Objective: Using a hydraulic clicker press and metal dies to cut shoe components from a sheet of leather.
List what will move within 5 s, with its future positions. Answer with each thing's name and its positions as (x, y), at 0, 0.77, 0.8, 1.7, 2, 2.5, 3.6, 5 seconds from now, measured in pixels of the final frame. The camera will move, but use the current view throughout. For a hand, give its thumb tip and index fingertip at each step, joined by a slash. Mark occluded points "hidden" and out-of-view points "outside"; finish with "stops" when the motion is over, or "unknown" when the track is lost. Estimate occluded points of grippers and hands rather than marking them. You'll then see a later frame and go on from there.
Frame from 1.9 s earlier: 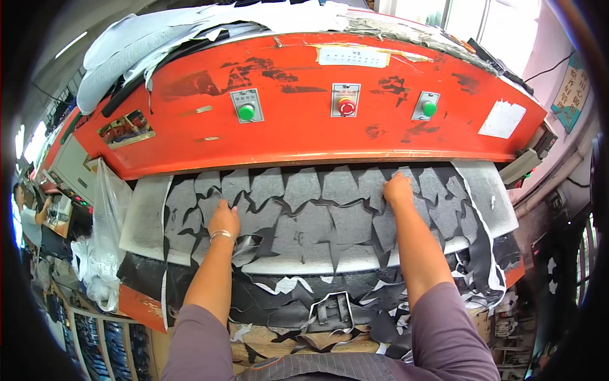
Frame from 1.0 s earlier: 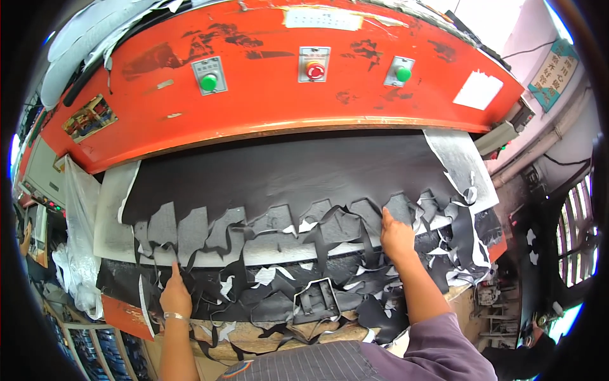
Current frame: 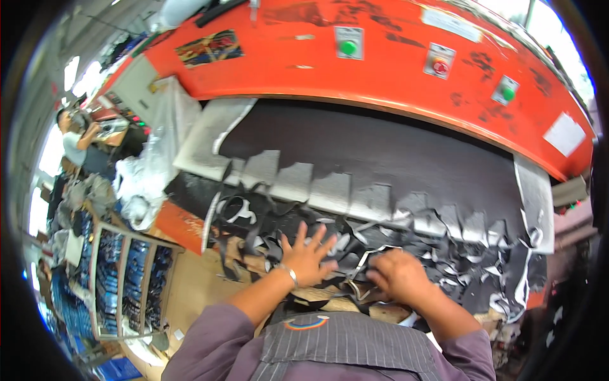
metal cutting die: (376, 268) (377, 281) (374, 281) (268, 122) (249, 135) (247, 141) (242, 137) hidden
large black leather sheet: (371, 162) (352, 152) (353, 151) (356, 154) (365, 165) stops
sliding press table with white cutting board: (357, 198) (357, 198) (357, 198) (357, 198) (357, 198) (357, 198) (357, 198) (321, 183)
left hand: (333, 269)/(330, 237) (229, 141)/(225, 147) (230, 148)/(225, 154) (210, 221)/(220, 215) (166, 192)/(169, 180) (229, 161)/(221, 139) (219, 160)/(214, 137) (235, 265)/(234, 263)
right hand: (373, 276)/(376, 263) (361, 296)/(364, 270) (355, 294)/(358, 268) (255, 137)/(252, 122) (238, 151)/(233, 141) (249, 160)/(252, 141) (244, 155)/(248, 140) (384, 180)/(397, 157)

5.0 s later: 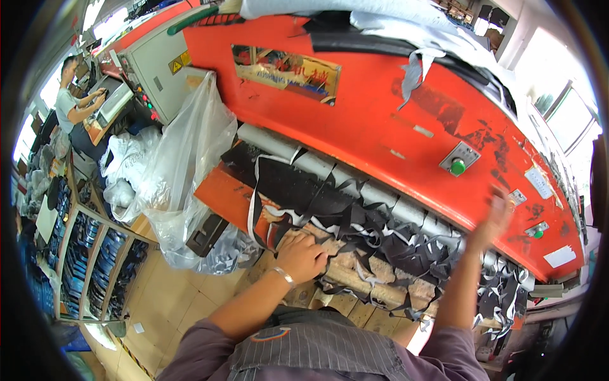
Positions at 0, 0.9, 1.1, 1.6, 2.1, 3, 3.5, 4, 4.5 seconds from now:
metal cutting die: hidden (329, 117) (318, 129) (372, 125) (369, 124) (366, 130) (368, 132) stops
sliding press table with white cutting board: (366, 195) (383, 205) (383, 205) (383, 205) (383, 205) (383, 205) (383, 205) (375, 193) (374, 192)
left hand: (324, 256)/(318, 254) (316, 171)/(300, 144) (326, 178)/(313, 144) (315, 162)/(311, 140) (342, 148)/(343, 124) (413, 145)/(413, 139) (409, 203)/(394, 207) (331, 251)/(321, 251) (345, 194)/(346, 190)
right hand: (492, 199)/(495, 189) (323, 150)/(323, 134) (322, 167)/(326, 141) (365, 153)/(368, 140) (370, 157)/(379, 145) (508, 171)/(517, 173) (543, 227)/(544, 227) (381, 180)/(386, 167) (362, 151)/(366, 141)

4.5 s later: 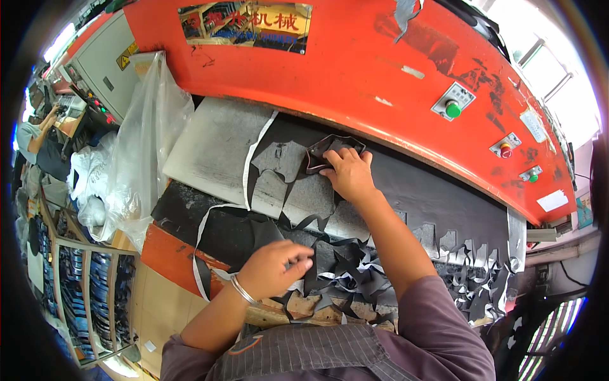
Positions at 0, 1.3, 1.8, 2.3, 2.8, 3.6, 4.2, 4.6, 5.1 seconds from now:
metal cutting die: (333, 153) (299, 256) (372, 167) (372, 167) (377, 166) hidden hidden (390, 189) (387, 251)
sliding press table with white cutting board: (347, 217) (347, 217) (347, 217) (347, 217) (347, 217) (347, 217) (364, 223) (353, 217) (398, 222)
left hand: (308, 264)/(310, 253) (298, 274)/(278, 222) (298, 219)/(302, 177) (332, 185)/(340, 151) unknown
right hand: (324, 172)/(328, 158) (308, 271)/(310, 261) (365, 189)/(363, 178) (371, 195)/(381, 181) (370, 192)/(380, 180) (551, 210)/(550, 213) (420, 268)/(428, 252) (376, 206)/(380, 187) (377, 264)/(380, 252)

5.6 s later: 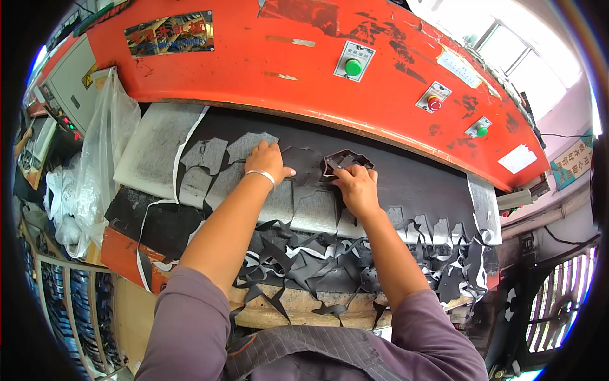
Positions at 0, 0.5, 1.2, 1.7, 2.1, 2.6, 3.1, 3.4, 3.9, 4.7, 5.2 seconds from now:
metal cutting die: (346, 166) (342, 160) (343, 161) (351, 165) (352, 170) (355, 166) (367, 166) (386, 193) (376, 188) (362, 181) (384, 227)
sliding press table with white cutting board: (314, 208) (314, 208) (314, 208) (314, 208) (314, 208) (314, 208) (349, 207) (378, 218) (331, 217) (336, 214) (336, 214)
black cut leather piece: (300, 164) (238, 167) (231, 236) stops
left hand: (288, 166)/(274, 148) (224, 171)/(223, 175) (305, 176)/(311, 150) (313, 198)/(321, 167) (324, 217)/(325, 183) (327, 216)/(329, 203) (327, 215)/(328, 199) (375, 165)/(371, 165) (316, 309)/(307, 310) (319, 287)/(318, 283) (353, 231)/(343, 179)
right hand: (335, 184)/(334, 177) (339, 186)/(355, 166) (348, 193)/(355, 186) (362, 196)/(368, 187) (359, 198)/(369, 190) (359, 195)/(370, 188) (357, 200)/(373, 176) (517, 181)/(516, 174) (357, 321)/(361, 295) (354, 201)/(356, 186) (378, 248)/(378, 243)

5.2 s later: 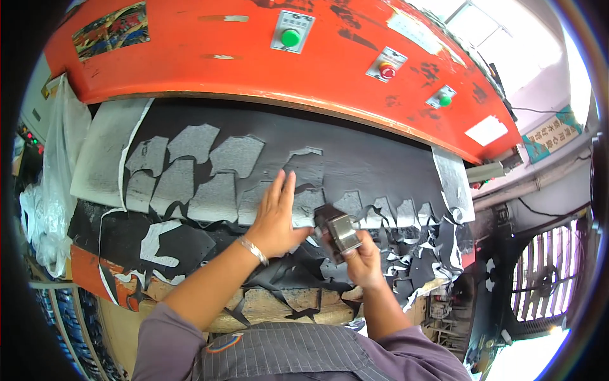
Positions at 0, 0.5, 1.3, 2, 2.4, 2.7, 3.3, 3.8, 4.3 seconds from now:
metal cutting die: (337, 232) (360, 172) (361, 178) (356, 174) (358, 199) (362, 193) (369, 181) (375, 170) (385, 207)
sliding press table with white cutting board: (295, 205) (295, 205) (295, 205) (322, 214) (335, 227) (335, 227) (327, 222) (330, 201) (330, 201)
black cut leather piece: (304, 171) (305, 162) (253, 247) stops
left hand: (309, 231)/(290, 173) (307, 170)/(292, 165) (314, 207)/(305, 171) (319, 205)/(314, 170) (311, 182)/(309, 167) (322, 145)/(306, 155) (336, 319)/(327, 320) (339, 276)/(337, 271) (344, 185)/(341, 180)
right hand: (340, 248)/(338, 242) (349, 189)/(352, 184) (347, 194)/(351, 169) (351, 192)/(355, 170) (449, 176)/(460, 164) (494, 150)/(505, 148) (347, 326)/(351, 312) (332, 201)/(343, 170) (382, 224)/(365, 205)

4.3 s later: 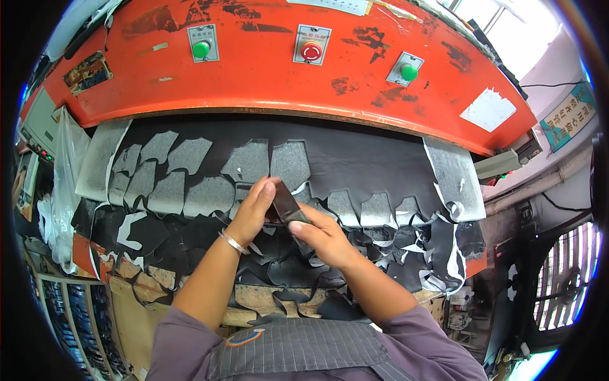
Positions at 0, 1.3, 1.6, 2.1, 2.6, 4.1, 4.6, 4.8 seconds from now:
metal cutting die: (287, 210) (329, 166) (334, 158) (335, 158) hidden (349, 177) (391, 209) (384, 179)
sliding press table with white cutting board: (276, 200) (276, 200) (276, 200) (305, 217) (297, 203) stops
left hand: (267, 185)/(278, 181) (296, 186)/(296, 155) (298, 189)/(300, 158) (299, 192)/(301, 162) (170, 137)/(176, 139) (316, 219)/(316, 210) (350, 214)/(320, 180) (346, 205)/(330, 179)
right hand: (291, 229)/(282, 207) (327, 203)/(345, 172) (325, 199)/(343, 168) (327, 201)/(344, 169) (471, 123)/(497, 118) (334, 208)/(339, 178) (372, 233)/(375, 198) (366, 201)/(368, 175)

